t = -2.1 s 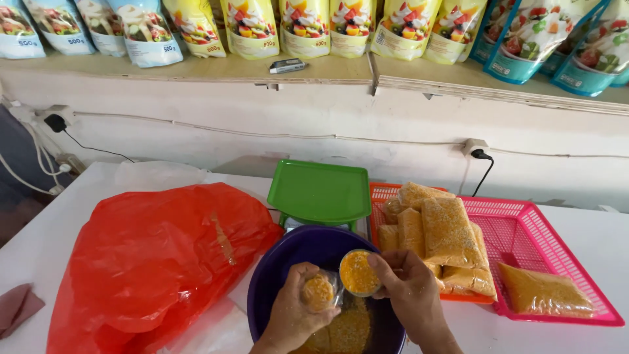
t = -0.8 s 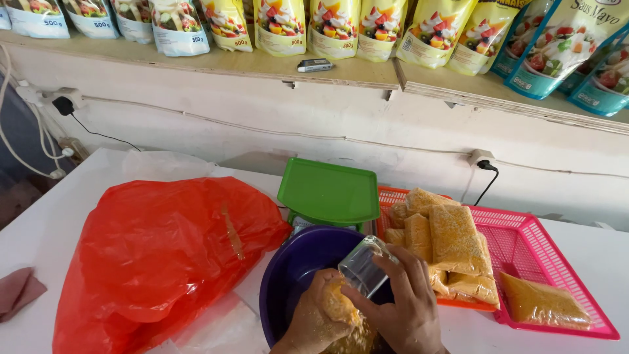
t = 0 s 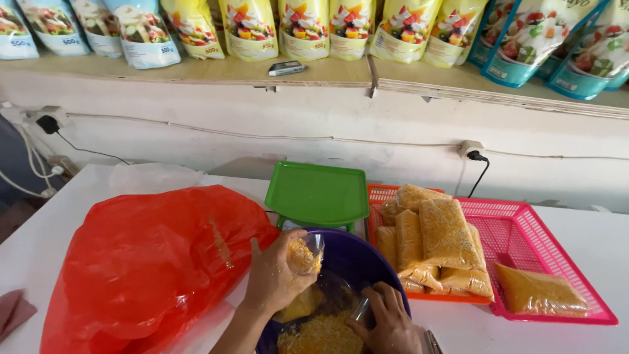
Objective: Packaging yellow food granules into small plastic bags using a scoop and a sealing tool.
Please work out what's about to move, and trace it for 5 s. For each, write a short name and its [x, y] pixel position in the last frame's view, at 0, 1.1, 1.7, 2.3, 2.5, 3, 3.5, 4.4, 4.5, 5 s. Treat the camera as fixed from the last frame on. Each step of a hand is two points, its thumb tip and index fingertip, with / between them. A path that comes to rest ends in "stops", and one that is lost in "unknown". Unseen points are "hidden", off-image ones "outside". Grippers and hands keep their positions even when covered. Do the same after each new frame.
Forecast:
clear glass cup: [365, 312] [338, 329] [359, 271] [354, 265] [353, 261] [344, 258] [368, 267] [373, 312] [376, 305] [378, 294]
clear plastic bag of yellow granules: [300, 293] [316, 297] [320, 304] [329, 307] [327, 305] [325, 306] [315, 309] [344, 315] [348, 314] [340, 313]
small clear plastic cup: [305, 255] [313, 251] [317, 293] [325, 298] [325, 295] [323, 296] [306, 278] [346, 272] [348, 275] [340, 273]
purple plastic bowl: [331, 299] [336, 293] [321, 299] [321, 299] [321, 299] [321, 299] [321, 299] [349, 300] [351, 304] [344, 299]
left hand: [317, 274]/[303, 230] [329, 268]/[312, 229] [339, 312]/[314, 272] [344, 322]/[325, 279] [343, 320]/[324, 277] [341, 316]/[324, 275] [324, 295]/[307, 257] [358, 296]/[350, 247] [358, 300]/[352, 247] [351, 301]/[347, 248]
right hand: [351, 321]/[365, 286] [324, 332]/[335, 327] [373, 257]/[373, 256] [348, 269]/[376, 247] [342, 272]/[375, 243] [327, 280]/[355, 239] [362, 267]/[386, 251] [351, 332]/[368, 308] [356, 326]/[367, 301] [356, 310]/[366, 285]

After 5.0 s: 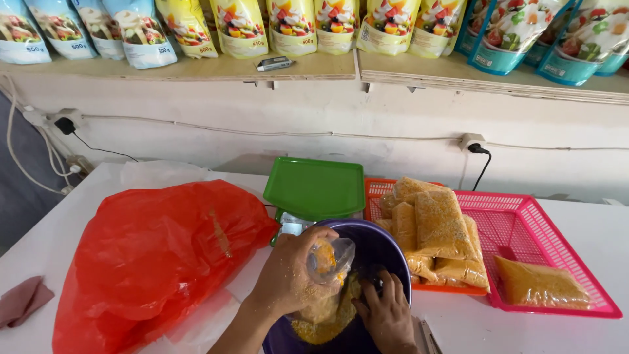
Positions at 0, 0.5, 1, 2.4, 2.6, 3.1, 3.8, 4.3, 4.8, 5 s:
clear glass cup: [374, 286] [333, 311] [326, 281] [320, 245] [350, 281] [404, 266] [406, 310] stops
clear plastic bag of yellow granules: [324, 298] [309, 280] [285, 291] [292, 293] [287, 286] [294, 284] [316, 285] [282, 275] [306, 289] [297, 289]
small clear plastic cup: [326, 260] [308, 238] [273, 263] [288, 261] [275, 250] [285, 247] [307, 251] [270, 235] [303, 247] [292, 239]
purple plastic bowl: [337, 289] [331, 280] [319, 283] [319, 283] [319, 283] [319, 283] [319, 283] [310, 281] [328, 278] [323, 276]
left hand: [337, 287]/[332, 236] [324, 255]/[309, 217] [292, 277]/[277, 243] [305, 276]/[289, 241] [293, 262]/[273, 232] [304, 258]/[283, 228] [325, 264]/[306, 230] [288, 246]/[270, 217] [319, 273]/[303, 223] [315, 254]/[294, 215]
right hand: [351, 301]/[361, 277] [319, 323]/[329, 301] [340, 267]/[346, 263] [329, 264]/[354, 228] [350, 294]/[357, 258] [422, 263]/[420, 262] [413, 296]/[422, 289] [376, 301]/[387, 272] [341, 296]/[342, 264] [319, 343]/[320, 309]

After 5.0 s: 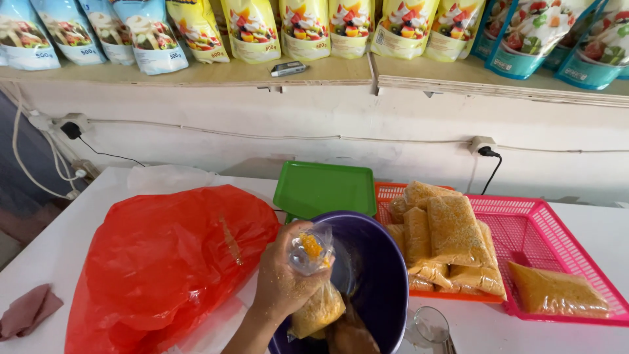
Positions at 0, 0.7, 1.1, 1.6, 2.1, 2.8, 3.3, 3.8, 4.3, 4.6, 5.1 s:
clear plastic bag of yellow granules: [316, 303] [310, 298] [298, 273] [301, 300] [333, 310] [323, 308] [320, 308] [325, 304] [313, 315] [305, 298] [313, 286]
small clear plastic cup: [310, 250] [306, 252] [289, 231] [293, 258] [331, 295] [330, 284] [330, 280] [327, 284] [346, 273] [365, 281] [353, 311]
purple plastic bowl: [338, 286] [338, 285] [330, 283] [334, 293] [335, 299] [335, 299] [335, 299] [335, 299] [335, 299] [335, 299] [344, 293]
left hand: [333, 265]/[312, 225] [326, 270]/[308, 228] [307, 241]/[285, 212] [311, 270]/[293, 239] [340, 316]/[332, 274] [340, 299]/[330, 266] [341, 302]/[330, 265] [347, 299]/[331, 265] [333, 297]/[323, 267] [302, 255]/[297, 253] [316, 246]/[305, 251]
right hand: [333, 353]/[333, 319] [333, 317]/[339, 300] unknown

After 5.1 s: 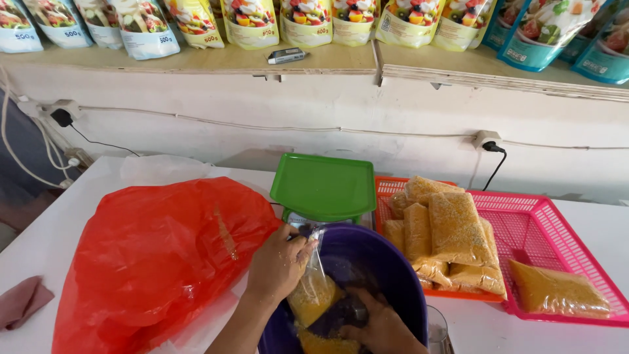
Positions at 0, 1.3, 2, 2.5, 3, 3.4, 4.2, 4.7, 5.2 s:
clear plastic bag of yellow granules: [313, 287] [318, 280] [319, 278] [320, 275] [308, 296] [311, 314] [297, 307] [301, 310] [319, 322]
small clear plastic cup: [353, 311] [358, 298] [358, 312] [321, 344] [325, 345] [350, 303] [337, 292] [339, 288] [348, 284]
purple plastic bowl: [344, 295] [345, 295] [346, 294] [344, 296] [335, 305] stops
left hand: [316, 245]/[305, 250] [317, 237]/[311, 248] [320, 236]/[312, 247] [320, 230]/[307, 246] [291, 264]/[286, 259] [318, 289]/[310, 255] [271, 294]/[274, 273] [293, 299]/[288, 295] [314, 305]/[326, 299]
right hand: [343, 331]/[347, 289] [355, 325]/[347, 293] [349, 331]/[351, 291] [317, 352]/[314, 336] [324, 337]/[322, 332] [353, 293]/[352, 288] [339, 280]/[336, 288] [342, 278]/[336, 286] [352, 272]/[352, 272]

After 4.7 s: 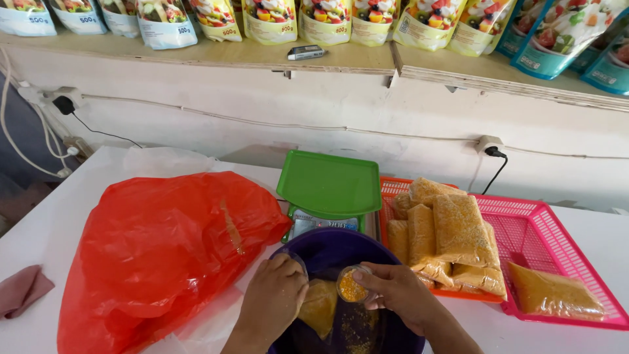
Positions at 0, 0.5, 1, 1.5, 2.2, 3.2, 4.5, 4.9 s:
clear plastic bag of yellow granules: [316, 303] [332, 316] [332, 315] [331, 310] [327, 302] [341, 284] [334, 287] [331, 284]
small clear plastic cup: [354, 283] [362, 280] [347, 277] [340, 272] [374, 289] [394, 298] [377, 288] [325, 338]
purple plastic bowl: [342, 300] [342, 300] [342, 300] [342, 300] [342, 300] [362, 302] [355, 303] [354, 295]
left hand: [308, 292]/[304, 289] [327, 299]/[339, 294] [342, 309]/[326, 275] [342, 302]/[322, 271] [318, 284]/[310, 270] [336, 271]/[337, 260] [339, 259]/[328, 262] [331, 248]/[320, 255]
right hand: [358, 273]/[350, 282] [367, 268]/[364, 269] [337, 295]/[344, 265] [321, 298]/[335, 257] [358, 301]/[376, 261] [372, 313]/[387, 273] [363, 313]/[369, 279] outside/[323, 331]

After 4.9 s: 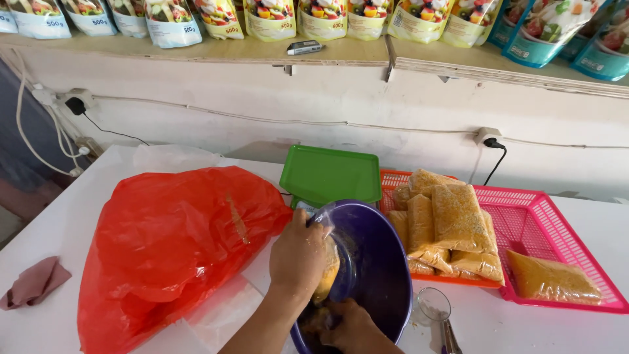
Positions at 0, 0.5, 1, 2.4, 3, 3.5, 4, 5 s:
clear plastic bag of yellow granules: [327, 265] [312, 282] [309, 286] [310, 282] [334, 279] [343, 270] [356, 246] [344, 256]
small clear plastic cup: [322, 320] [351, 289] [339, 255] [339, 237] hidden hidden hidden [366, 276]
purple plastic bowl: [351, 279] [327, 275] stops
left hand: [327, 231]/[316, 238] [311, 261]/[309, 258] [304, 268]/[297, 263] [317, 263]/[309, 238] [355, 281]/[362, 243] [357, 206]/[350, 170] [360, 296]/[353, 249] [349, 243]/[354, 241]
right hand: [321, 335]/[321, 313] [348, 288]/[347, 285] [338, 252]/[337, 248] [331, 252]/[353, 216] [343, 312]/[346, 245] [349, 309]/[337, 267] [364, 300]/[352, 256] [370, 249]/[371, 216]

